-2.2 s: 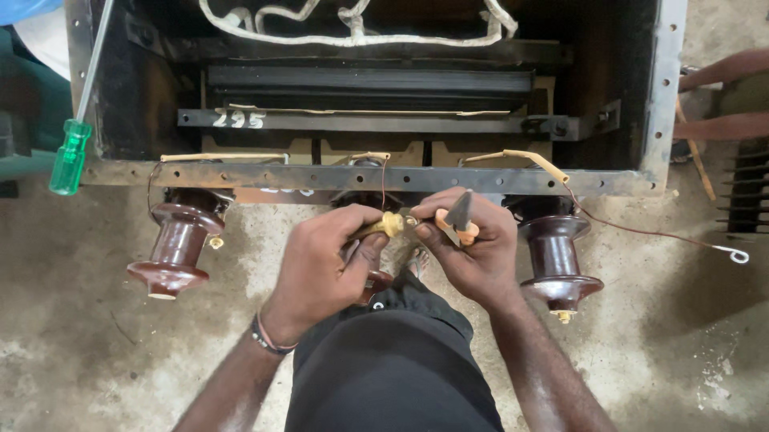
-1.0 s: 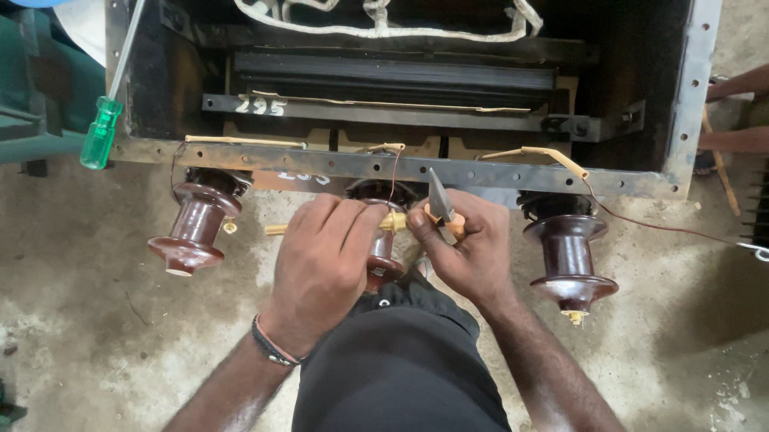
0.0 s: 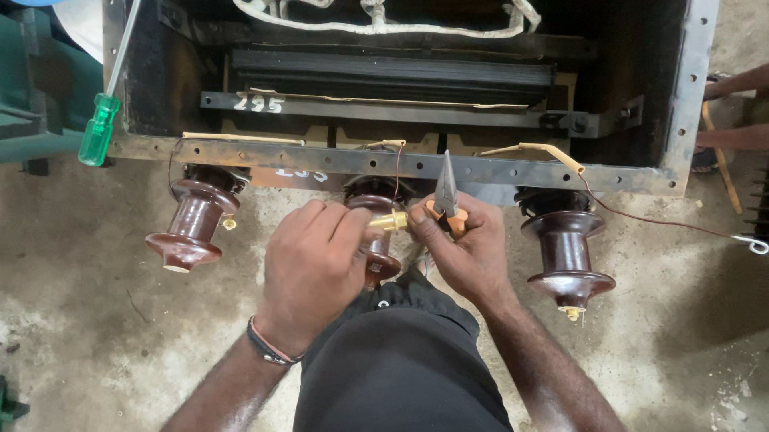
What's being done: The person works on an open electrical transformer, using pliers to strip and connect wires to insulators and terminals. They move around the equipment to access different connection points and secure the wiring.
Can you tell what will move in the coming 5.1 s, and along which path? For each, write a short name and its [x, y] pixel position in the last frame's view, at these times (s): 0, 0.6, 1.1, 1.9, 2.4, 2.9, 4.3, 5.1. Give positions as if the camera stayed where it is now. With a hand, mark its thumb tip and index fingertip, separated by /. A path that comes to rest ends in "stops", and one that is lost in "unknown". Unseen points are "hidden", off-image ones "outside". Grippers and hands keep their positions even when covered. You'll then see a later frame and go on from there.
orange-handled pliers: [447, 200] [441, 208] [444, 228] [411, 240] [412, 249] [412, 248] [398, 251] [421, 300]
brass terminal rod: [382, 222] [379, 235] [380, 244] [382, 242] [383, 238] [379, 247] [374, 250] [361, 286]
copper lead wire with loop: [398, 175] [404, 177] [398, 172] [400, 173] [400, 169] [396, 178] [401, 180] [384, 201]
left hand: [383, 239]/[364, 211] [386, 243]/[369, 214] [371, 250]/[365, 242] [375, 249]/[371, 242] [373, 252]/[369, 251] [370, 263]/[363, 260] [360, 266]/[359, 268] [365, 308]/[363, 292]
right hand: [414, 215]/[412, 218] [407, 220]/[410, 224] [428, 241]/[416, 203] [412, 243]/[401, 199] [428, 275]/[416, 242] [423, 256]/[409, 225] [390, 255]/[397, 244] [422, 316]/[426, 303]

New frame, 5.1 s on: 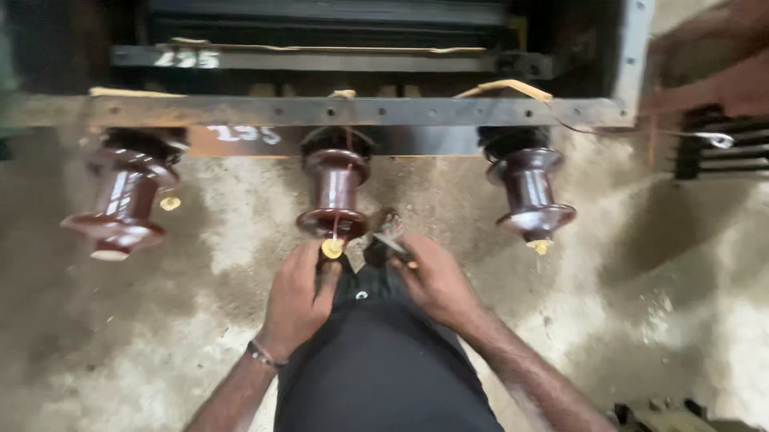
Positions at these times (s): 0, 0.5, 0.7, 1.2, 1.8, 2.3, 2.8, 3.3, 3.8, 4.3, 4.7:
orange-handled pliers: [398, 250] [562, 268] [558, 261] [579, 352] [617, 318] [700, 253] [734, 236] [731, 233] [742, 252] [762, 215] outside
brass terminal rod: [332, 248] [381, 227] [387, 171] stops
brass terminal rod: [541, 246] [541, 246] [539, 244] [542, 288] [581, 311] [683, 262] [722, 241] [715, 233] [674, 233] [727, 223] [762, 144]
copper lead wire with loop: [347, 150] [382, 154] [381, 130] stops
small brass bolt with washer: hidden hidden hidden hidden hidden [640, 249] [667, 230] [658, 222] [662, 230] [674, 204] [687, 143]
left hand: [341, 263]/[337, 247] [390, 283]/[381, 249] [379, 306]/[376, 284] [417, 332]/[426, 306] [559, 309]/[562, 303] [637, 265]/[628, 251] [645, 248]/[631, 230] [642, 237]/[628, 224] [630, 245]/[606, 225] [661, 228]/[637, 212] [684, 157]/[694, 116]
right hand: [401, 265]/[404, 251] [536, 249]/[541, 255] [537, 242]/[541, 248] [553, 321]/[553, 321] [577, 305]/[571, 302] [639, 259]/[646, 250] [664, 240]/[680, 232] [657, 235]/[675, 226] [661, 239]/[677, 234] [679, 213]/[695, 208] [698, 156]/[707, 140]

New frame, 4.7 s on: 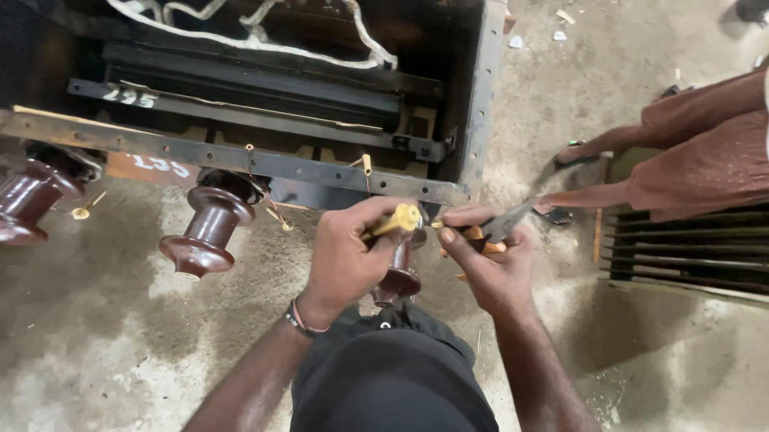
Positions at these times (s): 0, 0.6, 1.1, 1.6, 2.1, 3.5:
orange-handled pliers: [495, 230] [477, 230] [458, 233] [447, 233] [442, 235] [423, 254]
brass terminal rod: [395, 222] [390, 217] [383, 242] [385, 238] [370, 241] [342, 266]
copper lead wire with loop: [369, 190] [373, 190] [365, 192] [360, 192] [350, 190] [342, 207]
small brass bolt with washer: [436, 223] [416, 225] [406, 229] hidden hidden [369, 257]
left hand: [402, 231]/[407, 198] [400, 226]/[403, 216] [399, 239]/[402, 219] [395, 236]/[398, 217] [383, 244]/[385, 223] [309, 286]/[324, 259]
right hand: [445, 236]/[451, 224] [422, 231]/[428, 220] [407, 231]/[413, 221] [405, 219]/[411, 222] [399, 238]/[401, 222] [372, 262]/[377, 251]

